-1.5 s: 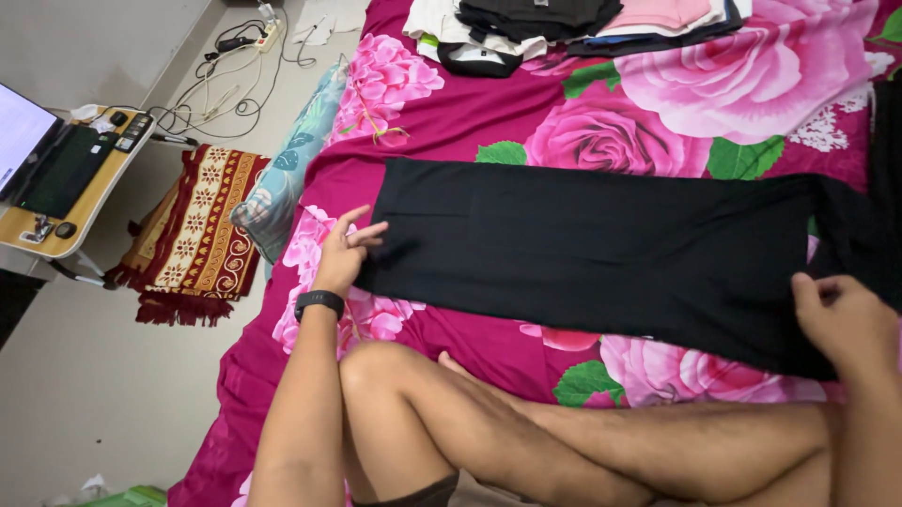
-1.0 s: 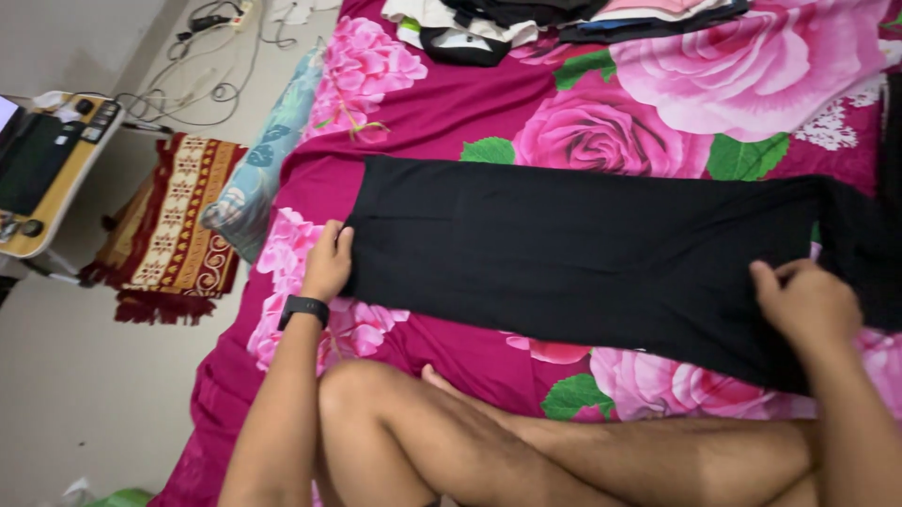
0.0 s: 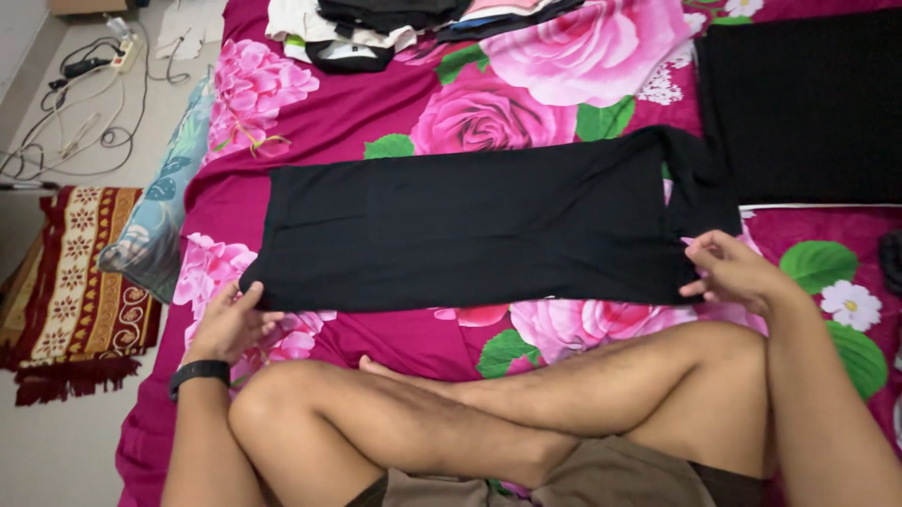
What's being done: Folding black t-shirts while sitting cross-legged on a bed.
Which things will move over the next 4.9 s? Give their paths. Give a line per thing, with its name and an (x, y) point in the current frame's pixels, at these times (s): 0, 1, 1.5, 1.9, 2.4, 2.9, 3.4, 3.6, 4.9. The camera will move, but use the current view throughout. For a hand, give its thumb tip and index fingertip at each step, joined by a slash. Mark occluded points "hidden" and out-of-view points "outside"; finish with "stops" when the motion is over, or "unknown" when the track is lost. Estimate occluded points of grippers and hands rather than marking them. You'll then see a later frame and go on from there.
left hand: (260, 288)/(255, 289) (267, 286)/(261, 293) (283, 270)/(262, 257) (357, 293)/(351, 279) (352, 291)/(344, 248) (353, 292)/(354, 252) (345, 300)/(350, 262) (335, 291)/(326, 249) (648, 222)/(638, 227)
right hand: (687, 253)/(690, 258) (683, 271)/(693, 267) (593, 262)/(605, 251) (505, 292)/(516, 288) (385, 294)/(384, 252) (370, 293)/(373, 250) (408, 295)/(406, 256) (440, 285)/(446, 242) (697, 212)/(721, 213)

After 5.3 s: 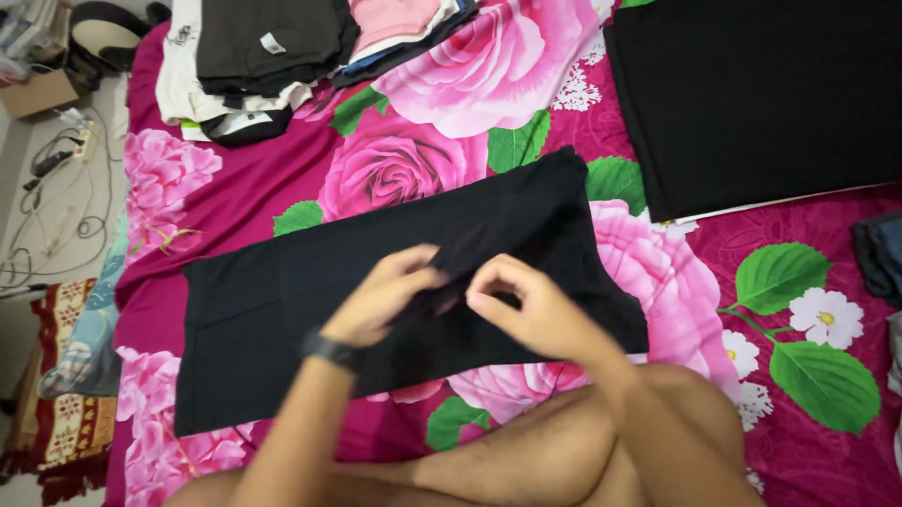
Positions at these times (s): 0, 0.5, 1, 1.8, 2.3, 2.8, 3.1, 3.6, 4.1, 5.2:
left hand: (440, 273)/(450, 271) (340, 352)/(343, 321) (318, 330)/(318, 301) (312, 314)/(297, 305) (312, 311)/(301, 315) (308, 329)/(284, 304) (424, 278)/(417, 268) (459, 227)/(454, 232) (498, 290)/(489, 262) (508, 281)/(491, 230)
right hand: (479, 307)/(487, 302) (547, 243)/(570, 229) (622, 262)/(614, 242) (594, 283)/(591, 254) (494, 285)/(487, 241) (509, 281)/(516, 228) (599, 277)/(598, 252) (610, 282)/(602, 284) (519, 297)/(512, 267) (548, 299)/(579, 264)

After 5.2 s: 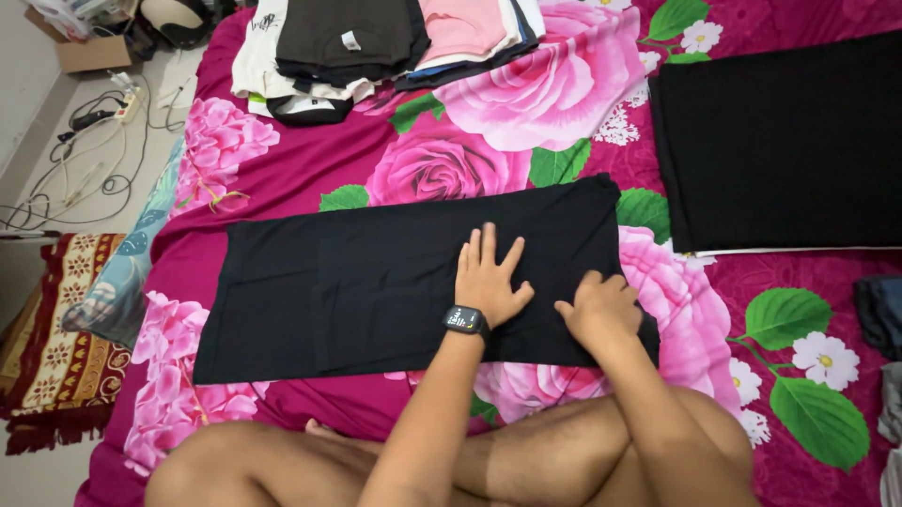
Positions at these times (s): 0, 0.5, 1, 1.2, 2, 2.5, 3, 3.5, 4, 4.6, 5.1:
left hand: (527, 285)/(520, 237) (524, 281)/(526, 245) (530, 286)/(525, 244) (530, 283)/(525, 241) (523, 284)/(506, 234) (336, 290)/(320, 279) (330, 285)/(319, 278) (340, 295)/(320, 277) (369, 297)/(361, 267) (387, 312)/(359, 273) (384, 301)/(356, 271)
right hand: (560, 309)/(593, 282) (571, 294)/(572, 272) (568, 299)/(570, 273) (568, 298)/(581, 281) (527, 308)/(550, 264) (521, 313)/(532, 267) (509, 314)/(513, 269) (419, 303)/(419, 262) (395, 310)/(390, 269) (480, 277)/(498, 232) (465, 279)/(483, 245)

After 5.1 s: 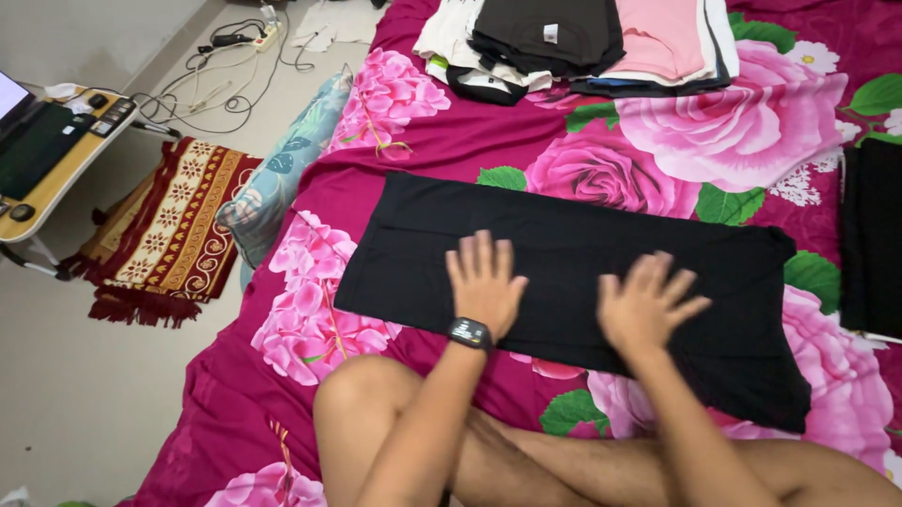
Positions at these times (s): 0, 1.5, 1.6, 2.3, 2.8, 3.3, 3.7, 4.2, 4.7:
left hand: (524, 283)/(506, 247) (505, 352)/(515, 336) (481, 341)/(478, 332) (472, 261)/(456, 245) (493, 267)/(485, 239) (518, 326)/(520, 264) (411, 252)/(388, 226) (400, 219)/(369, 221) (414, 222)/(388, 210)
right hand: (603, 286)/(631, 258) (697, 350)/(696, 322) (720, 347)/(720, 330) (723, 349)/(726, 343) (687, 347)/(695, 318) (675, 355)/(678, 323) (642, 355)/(648, 326) (401, 334)/(407, 291) (385, 330)/(392, 299)

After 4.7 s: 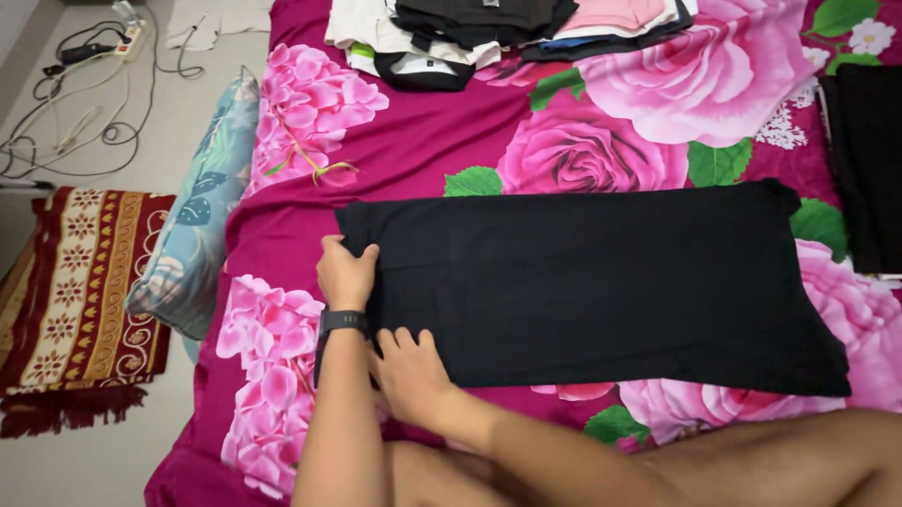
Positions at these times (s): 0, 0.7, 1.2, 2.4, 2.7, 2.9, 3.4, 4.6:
black t-shirt: (575, 292) (601, 288) (661, 293) (657, 276) (651, 278) (653, 278) (652, 272) (665, 284)
left hand: (373, 246)/(338, 238) (370, 239)/(348, 232) (420, 202)/(403, 193) (728, 227)/(709, 203) (750, 219)/(725, 194) (773, 237)/(749, 222) (562, 328)/(541, 318) (564, 363)/(565, 343)
right hand: (372, 387)/(371, 347) (386, 362)/(387, 355) (459, 332)/(462, 332) (746, 323)/(754, 306) (767, 323)/(773, 308) (769, 327)/(781, 307) (757, 315)/(789, 306) (747, 347)/(743, 342)

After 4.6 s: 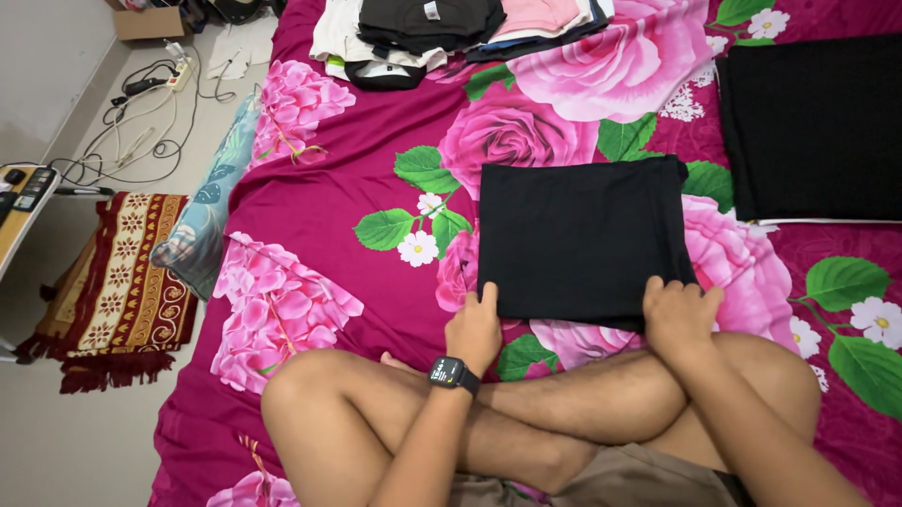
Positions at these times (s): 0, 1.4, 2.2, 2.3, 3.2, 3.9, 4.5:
black t-shirt: (584, 242) (579, 257) (579, 257) (579, 257) (578, 268) (580, 269) (585, 272)
left hand: (487, 307)/(488, 291) (492, 263)/(469, 233) (531, 219)/(517, 184) (533, 219)/(516, 182) (488, 191)/(481, 189) stops
right hand: (664, 300)/(662, 297) (483, 232)/(478, 196) (571, 219)/(569, 184) (593, 207)/(594, 174) (665, 179)/(673, 165) (680, 164)/(677, 180) (631, 187)/(639, 187)

